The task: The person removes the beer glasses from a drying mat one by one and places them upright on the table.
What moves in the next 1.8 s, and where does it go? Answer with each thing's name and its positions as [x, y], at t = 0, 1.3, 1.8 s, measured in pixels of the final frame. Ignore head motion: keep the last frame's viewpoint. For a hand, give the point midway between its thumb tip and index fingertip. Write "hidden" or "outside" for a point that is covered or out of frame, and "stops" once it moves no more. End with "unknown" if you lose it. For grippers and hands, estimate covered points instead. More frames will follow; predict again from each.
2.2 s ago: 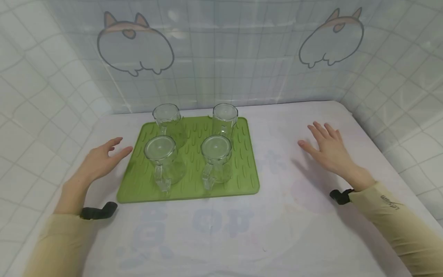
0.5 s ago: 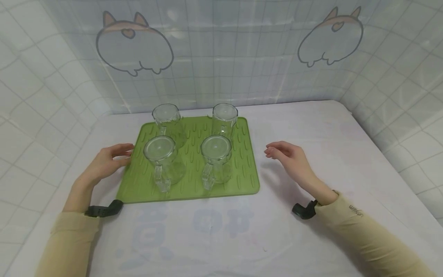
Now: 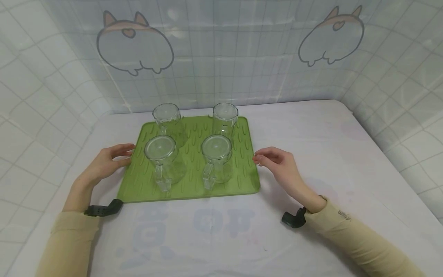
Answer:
right hand: [251, 156] [213, 177] [203, 180]

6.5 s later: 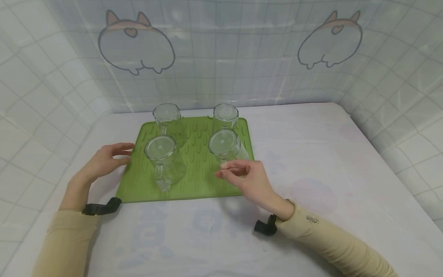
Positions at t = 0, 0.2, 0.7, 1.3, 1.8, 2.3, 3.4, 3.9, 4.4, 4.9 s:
left hand: [124, 153] [125, 151] [131, 141] [151, 135] [177, 142] [189, 142] [208, 146] stops
right hand: [214, 173] [214, 172] [216, 173] [215, 173] [214, 173] [211, 172] [210, 180] [210, 181] [210, 181] [209, 177]

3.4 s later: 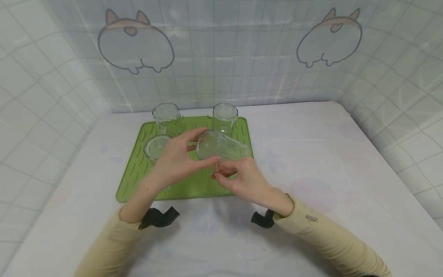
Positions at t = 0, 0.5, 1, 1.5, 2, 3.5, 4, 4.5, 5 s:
clear glass beer mug: [222, 149] [223, 150] [222, 150] [220, 148] [219, 143] [212, 125] [212, 124] [216, 127] [219, 123]
left hand: [207, 145] [208, 145] [207, 145] [206, 145] [203, 141] [184, 125] [183, 124] [188, 130] [192, 133]
right hand: [209, 179] [209, 180] [209, 179] [208, 176] [215, 166] [230, 145] [228, 149] [232, 150] [238, 142]

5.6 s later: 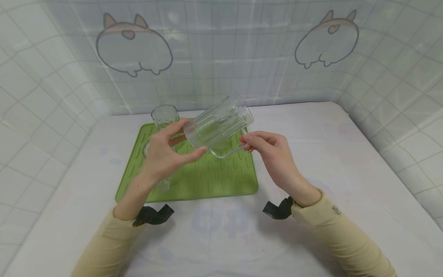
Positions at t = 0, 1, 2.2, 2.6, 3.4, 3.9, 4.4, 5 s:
clear glass beer mug: [218, 125] [221, 129] [224, 128] [224, 129] [235, 122] [238, 121] [240, 120] [244, 119]
left hand: [193, 137] [201, 147] [205, 148] [206, 150] [191, 135] [167, 124] [142, 113] [128, 119]
right hand: [238, 139] [237, 144] [234, 145] [233, 146] [240, 140] [243, 138] [246, 136] [249, 133]

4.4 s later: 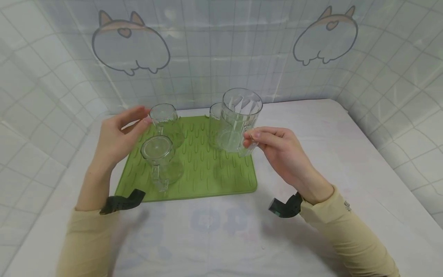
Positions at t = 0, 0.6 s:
left hand: [139, 114] [125, 118]

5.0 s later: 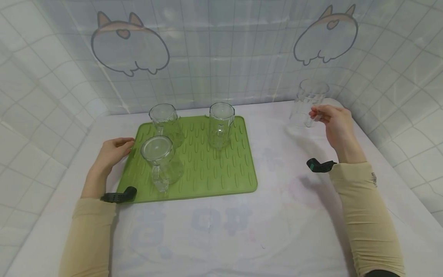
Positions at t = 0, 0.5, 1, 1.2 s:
clear glass beer mug: [308, 104] [316, 105] [321, 108] [323, 108]
right hand: [310, 105] [320, 105] [325, 107] [326, 108]

